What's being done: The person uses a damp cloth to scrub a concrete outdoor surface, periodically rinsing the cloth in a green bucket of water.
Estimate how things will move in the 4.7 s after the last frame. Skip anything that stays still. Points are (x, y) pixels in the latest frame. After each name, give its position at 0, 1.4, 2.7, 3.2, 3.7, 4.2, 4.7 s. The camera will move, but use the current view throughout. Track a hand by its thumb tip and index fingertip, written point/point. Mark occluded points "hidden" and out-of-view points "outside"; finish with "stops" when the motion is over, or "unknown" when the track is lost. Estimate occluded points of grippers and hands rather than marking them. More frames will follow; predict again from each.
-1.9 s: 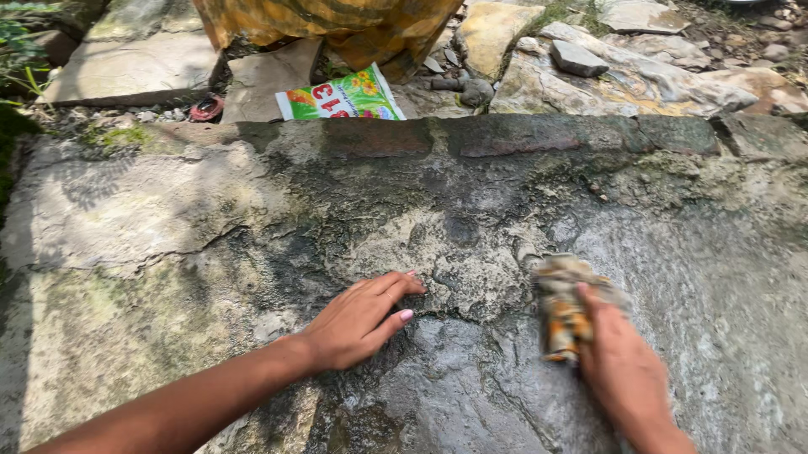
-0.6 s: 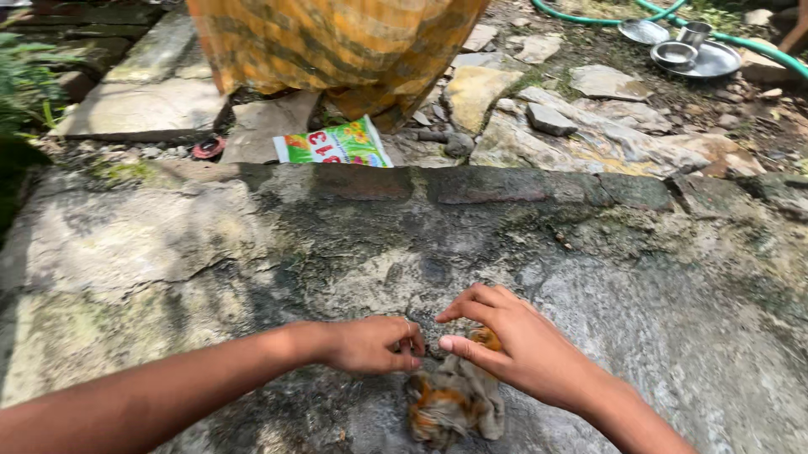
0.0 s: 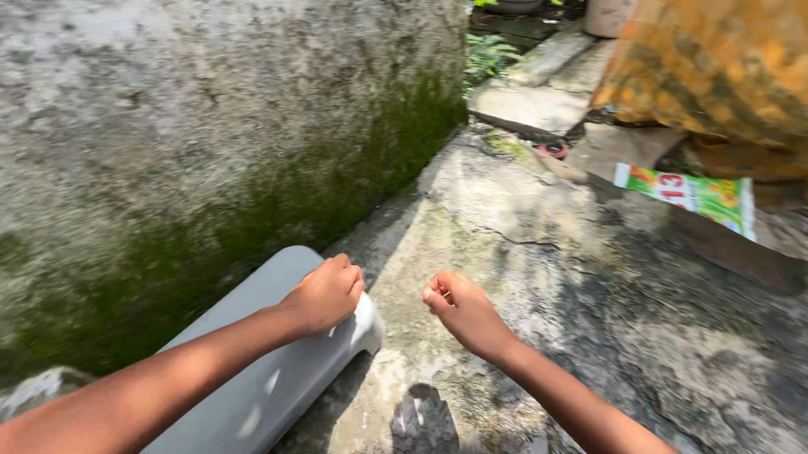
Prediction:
grey plastic stool: (265, 359) hidden hidden outside stops

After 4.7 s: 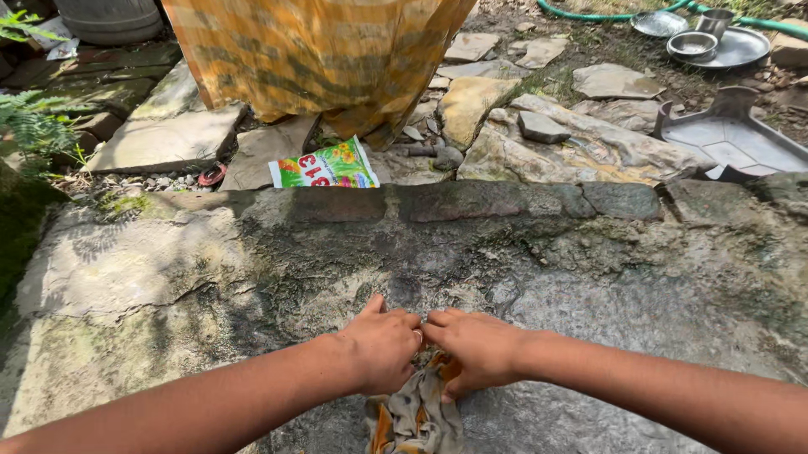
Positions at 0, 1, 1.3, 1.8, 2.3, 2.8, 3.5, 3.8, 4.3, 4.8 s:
orange and grey patterned cloth: (414, 414) outside outside outside outside outside outside outside outside outside
left hand: (403, 372)/(403, 353) outside outside outside outside outside outside outside outside outside
right hand: (449, 397)/(428, 342) outside outside outside outside outside outside outside unknown

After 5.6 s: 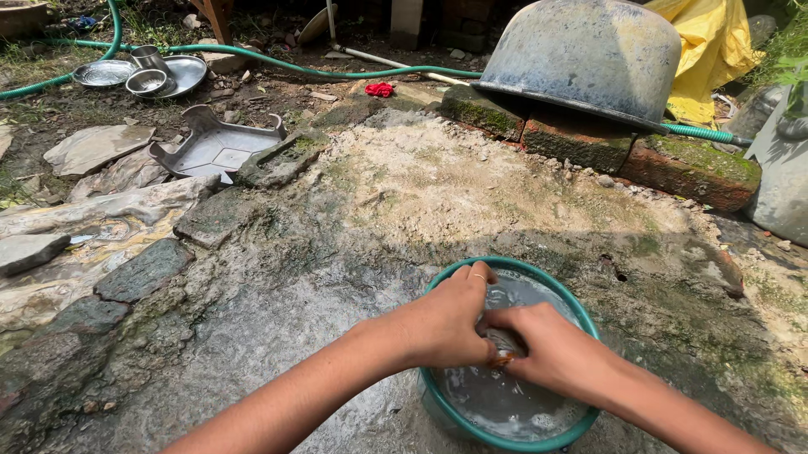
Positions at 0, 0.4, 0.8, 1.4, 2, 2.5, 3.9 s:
orange and grey patterned cloth: (502, 343) (545, 269) (526, 296) (546, 306) (502, 331) (508, 335) (524, 330)
left hand: (493, 354)/(487, 279) (536, 361)/(537, 335) (493, 293)/(501, 270) (525, 295)/(525, 241) (480, 324)/(486, 302) (518, 377)/(503, 371) (541, 359)/(526, 362)
right hand: (503, 361)/(483, 325) (566, 266)/(548, 224) (552, 340)/(544, 257) (514, 325)/(505, 311) (493, 372)/(498, 369) (514, 319)/(492, 288) (531, 315)/(497, 290)

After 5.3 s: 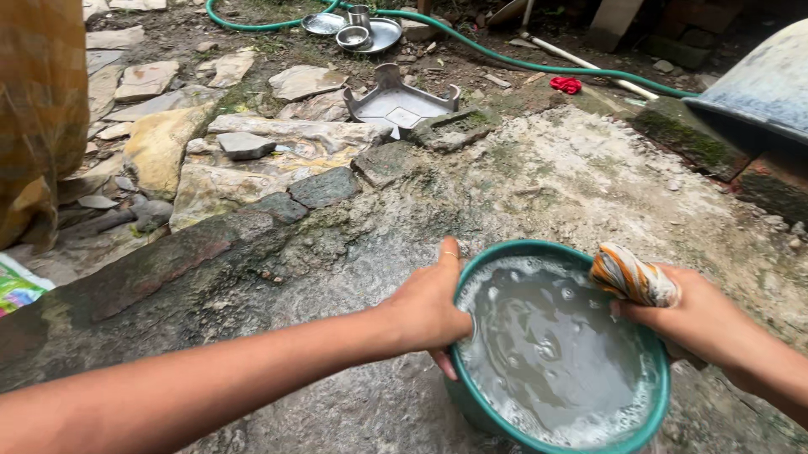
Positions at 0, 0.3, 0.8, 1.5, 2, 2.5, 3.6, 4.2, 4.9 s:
orange and grey patterned cloth: (634, 277) (501, 244) (435, 240) outside outside outside outside outside outside
green bucket: (558, 349) (439, 332) (389, 331) (154, 422) hidden hidden hidden hidden hidden
left hand: (459, 322)/(450, 247) (348, 324)/(341, 266) (280, 345)/(273, 297) outside outside outside outside outside outside
right hand: (613, 313)/(620, 294) (492, 276)/(500, 261) (430, 274)/(439, 223) outside outside outside outside outside outside

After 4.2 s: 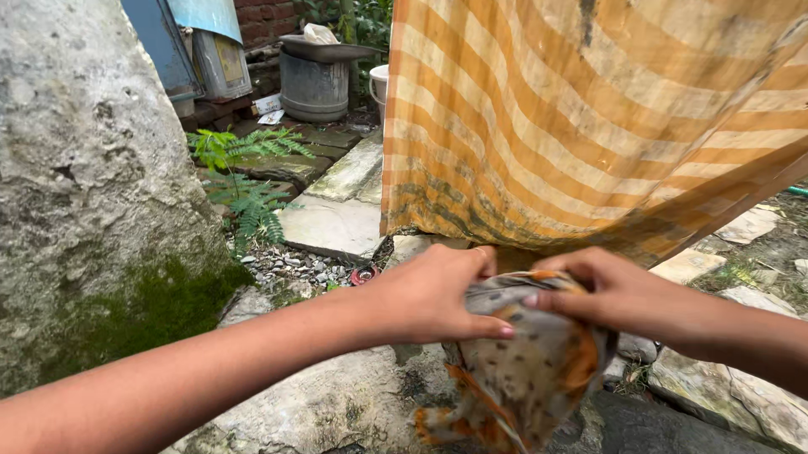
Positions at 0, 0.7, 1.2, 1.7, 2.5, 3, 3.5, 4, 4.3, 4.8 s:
orange and grey patterned cloth: (528, 353) (494, 340) (445, 380) (433, 363) (513, 423) (406, 351) (559, 427) (374, 409) (470, 447) (446, 424)
left hand: (509, 333)/(480, 287) (466, 310)/(456, 282) (409, 388)/(414, 333) (365, 333)/(365, 300) (394, 363)/(396, 329) (379, 356)/(367, 324) (379, 387)/(375, 349) (317, 383)/(310, 351) (343, 406)/(344, 369) (333, 392)/(333, 359)
right hand: (531, 306)/(536, 287) (625, 366)/(617, 336) (483, 426)/(462, 383) (346, 320)/(340, 295) (521, 409)/(515, 358) (380, 341)/(374, 300) (597, 430)/(569, 378) (319, 386)/(313, 356) outside/(484, 434) (420, 431)/(400, 388)

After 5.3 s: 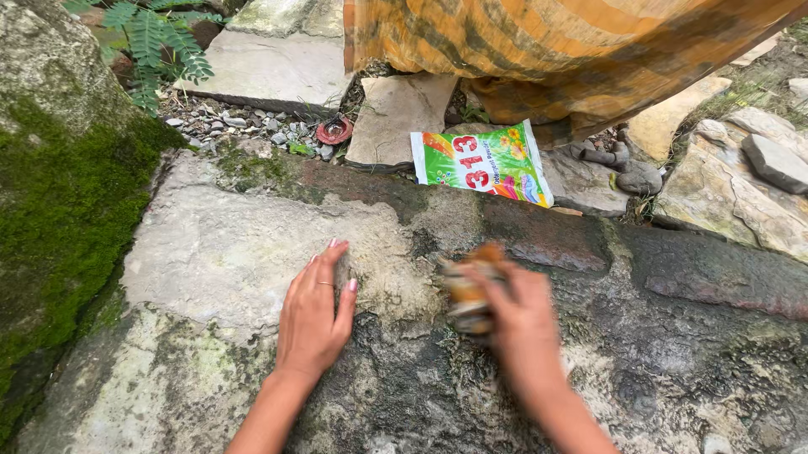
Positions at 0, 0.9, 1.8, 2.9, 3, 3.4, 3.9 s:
orange and grey patterned cloth: (473, 293) (351, 283) (497, 306) (500, 307) (480, 293) (373, 298) (571, 346)
left hand: (350, 282)/(342, 246) (335, 281)/(324, 240) (347, 286)/(346, 249) (340, 289)/(342, 258) (339, 287)/(342, 256) (332, 285)/(331, 254) (336, 284)/(337, 250)
right hand: (487, 319)/(472, 275) (329, 310)/(350, 256) (492, 322)/(510, 300) (474, 324)/(500, 300) (457, 315)/(465, 289) (366, 341)/(345, 301) (576, 372)/(566, 336)

